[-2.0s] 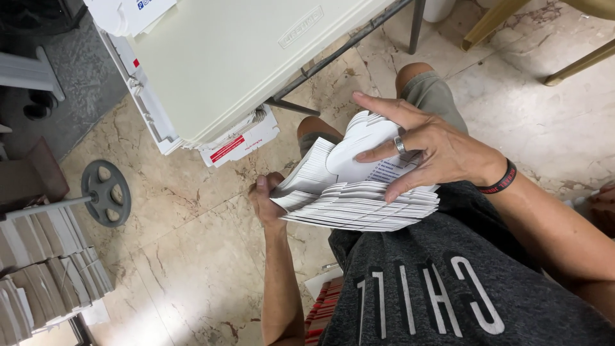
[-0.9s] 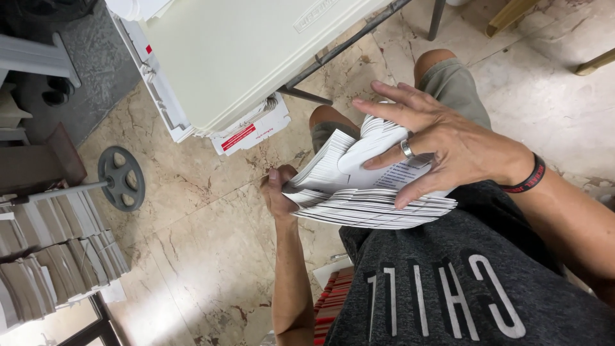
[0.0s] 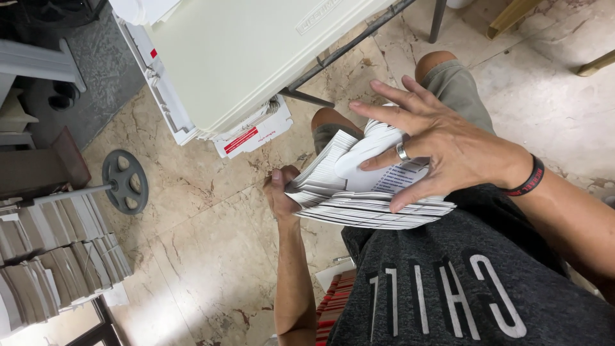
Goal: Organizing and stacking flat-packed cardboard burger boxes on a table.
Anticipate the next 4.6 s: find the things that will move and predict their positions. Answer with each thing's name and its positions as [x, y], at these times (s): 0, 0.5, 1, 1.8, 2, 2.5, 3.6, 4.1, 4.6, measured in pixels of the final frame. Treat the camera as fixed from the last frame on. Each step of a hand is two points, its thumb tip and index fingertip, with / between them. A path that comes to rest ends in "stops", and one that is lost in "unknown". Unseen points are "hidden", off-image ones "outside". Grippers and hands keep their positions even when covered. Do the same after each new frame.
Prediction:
left hand: [279, 172]/[297, 190] [278, 173]/[296, 191] [279, 173]/[295, 192] [281, 177]/[292, 198] [280, 178]/[297, 197] [279, 186]/[297, 208] [280, 177]/[299, 198] [283, 170]/[290, 193] [281, 177]/[294, 200]
right hand: [394, 213]/[367, 173] [388, 188]/[362, 167] [388, 216]/[363, 179] [394, 214]/[363, 180] [395, 214]/[364, 180] [385, 197]/[376, 193] [374, 184]/[392, 179] [389, 228]/[363, 178] [388, 219]/[363, 184]

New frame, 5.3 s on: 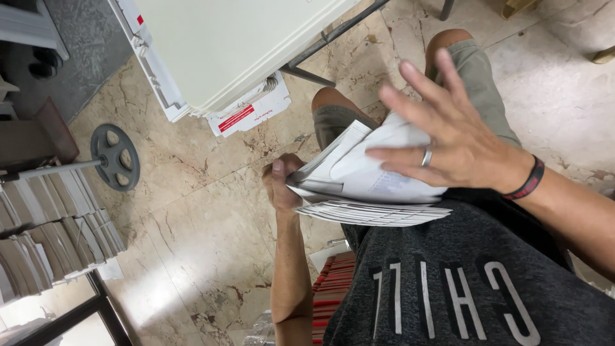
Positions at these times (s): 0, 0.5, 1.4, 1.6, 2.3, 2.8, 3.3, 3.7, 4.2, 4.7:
thick stack of flat white burger boxes: [368, 176] [367, 175] [369, 179] [367, 185] [363, 198] [363, 199] stops
left hand: [280, 162]/[296, 185] [281, 159]/[296, 182] [280, 172]/[299, 195] [282, 178]/[294, 201] [281, 192]/[305, 211] [279, 195]/[313, 208] [279, 195]/[313, 209] [281, 197]/[310, 212] [280, 198]/[317, 209] [280, 199]/[316, 209]
right hand: [386, 157]/[362, 143] [386, 223]/[362, 176] [394, 228]/[363, 184] [396, 234]/[360, 189] [396, 245]/[359, 202] [394, 243]/[358, 204] [393, 247]/[357, 204] stops

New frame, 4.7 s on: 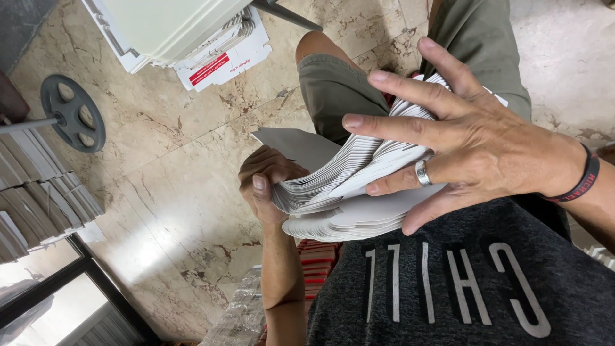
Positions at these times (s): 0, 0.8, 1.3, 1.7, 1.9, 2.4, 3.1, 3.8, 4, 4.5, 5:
thick stack of flat white burger boxes: [363, 181] [363, 179] [364, 179] [367, 159] [371, 131] [379, 110] [381, 119] stops
left hand: [260, 176]/[303, 183] [259, 174]/[302, 184] [260, 173]/[297, 186] [264, 145]/[285, 168] [258, 113]/[282, 134] [260, 83]/[285, 104] [261, 99]/[277, 130] [264, 99]/[277, 131] [265, 100]/[276, 132] stops
right hand: [398, 235]/[358, 189] [397, 230]/[359, 187] [385, 205]/[361, 180] [396, 167]/[357, 167] [391, 204]/[366, 137] [394, 123]/[377, 100] [399, 138]/[379, 113] [399, 141]/[380, 115] [397, 124]/[385, 114] [388, 109]/[385, 95] [393, 179]/[368, 116]

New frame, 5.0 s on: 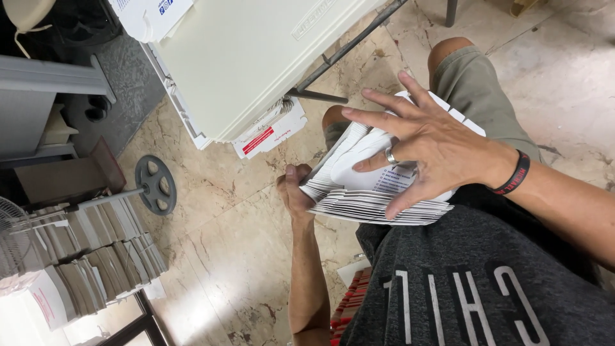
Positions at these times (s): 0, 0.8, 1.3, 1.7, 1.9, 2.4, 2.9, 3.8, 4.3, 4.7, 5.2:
left hand: [295, 167]/[302, 190] [297, 169]/[302, 191] [295, 168]/[305, 190] [297, 171]/[304, 192] [295, 173]/[307, 193] [295, 171]/[306, 193] [295, 171]/[307, 193] [298, 168]/[318, 185] [298, 167]/[312, 191] [297, 168]/[318, 187] [297, 170]/[318, 179]
right hand: [387, 218]/[361, 171] [385, 195]/[359, 164] [382, 220]/[359, 181] [385, 211]/[362, 182] [377, 199]/[355, 174] [377, 227]/[356, 185] [366, 179]/[339, 183] [373, 218]/[352, 189] [362, 205]/[347, 196] [364, 228]/[345, 193] [356, 194]/[340, 184]

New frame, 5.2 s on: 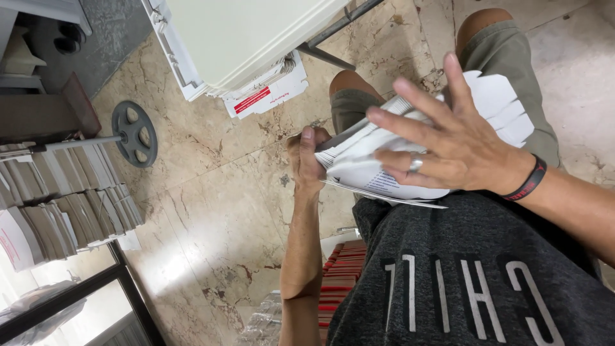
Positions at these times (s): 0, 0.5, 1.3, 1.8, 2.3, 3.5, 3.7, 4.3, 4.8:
thick stack of flat white burger boxes: [406, 149] [403, 143] [406, 140] [394, 136] [391, 124] outside stops
left hand: [306, 130]/[327, 143] [309, 126]/[331, 151] [313, 127]/[329, 153] [387, 25]/[388, 45] [302, 126]/[310, 137] outside outside outside outside
right hand: [377, 163]/[369, 148] [390, 218]/[370, 166] [385, 193]/[375, 163] [429, 88]/[478, 33] [480, 47]/[510, 34] outside outside outside outside

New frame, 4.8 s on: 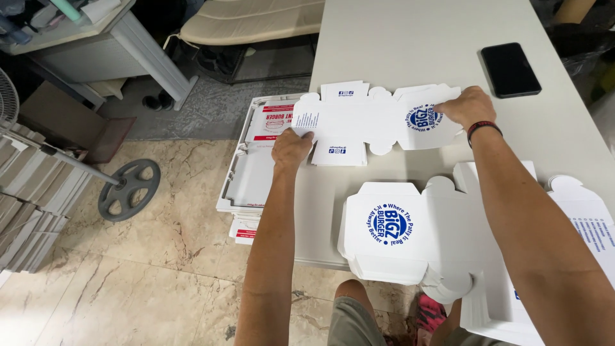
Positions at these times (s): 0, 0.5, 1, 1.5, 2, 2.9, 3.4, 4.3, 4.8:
thin bunch of flat white burger boxes: [377, 119] [378, 117] [413, 47] [401, 303] outside outside outside outside outside
left hand: [311, 134]/[295, 138] [312, 135]/[297, 138] [300, 156]/[325, 137] [350, 318]/[357, 291] outside outside outside outside [310, 343]/[303, 322]
right hand: [433, 113]/[459, 103] [438, 91]/[456, 81] [484, 66]/[497, 40] outside/[595, 192] outside outside outside outside [405, 342]/outside

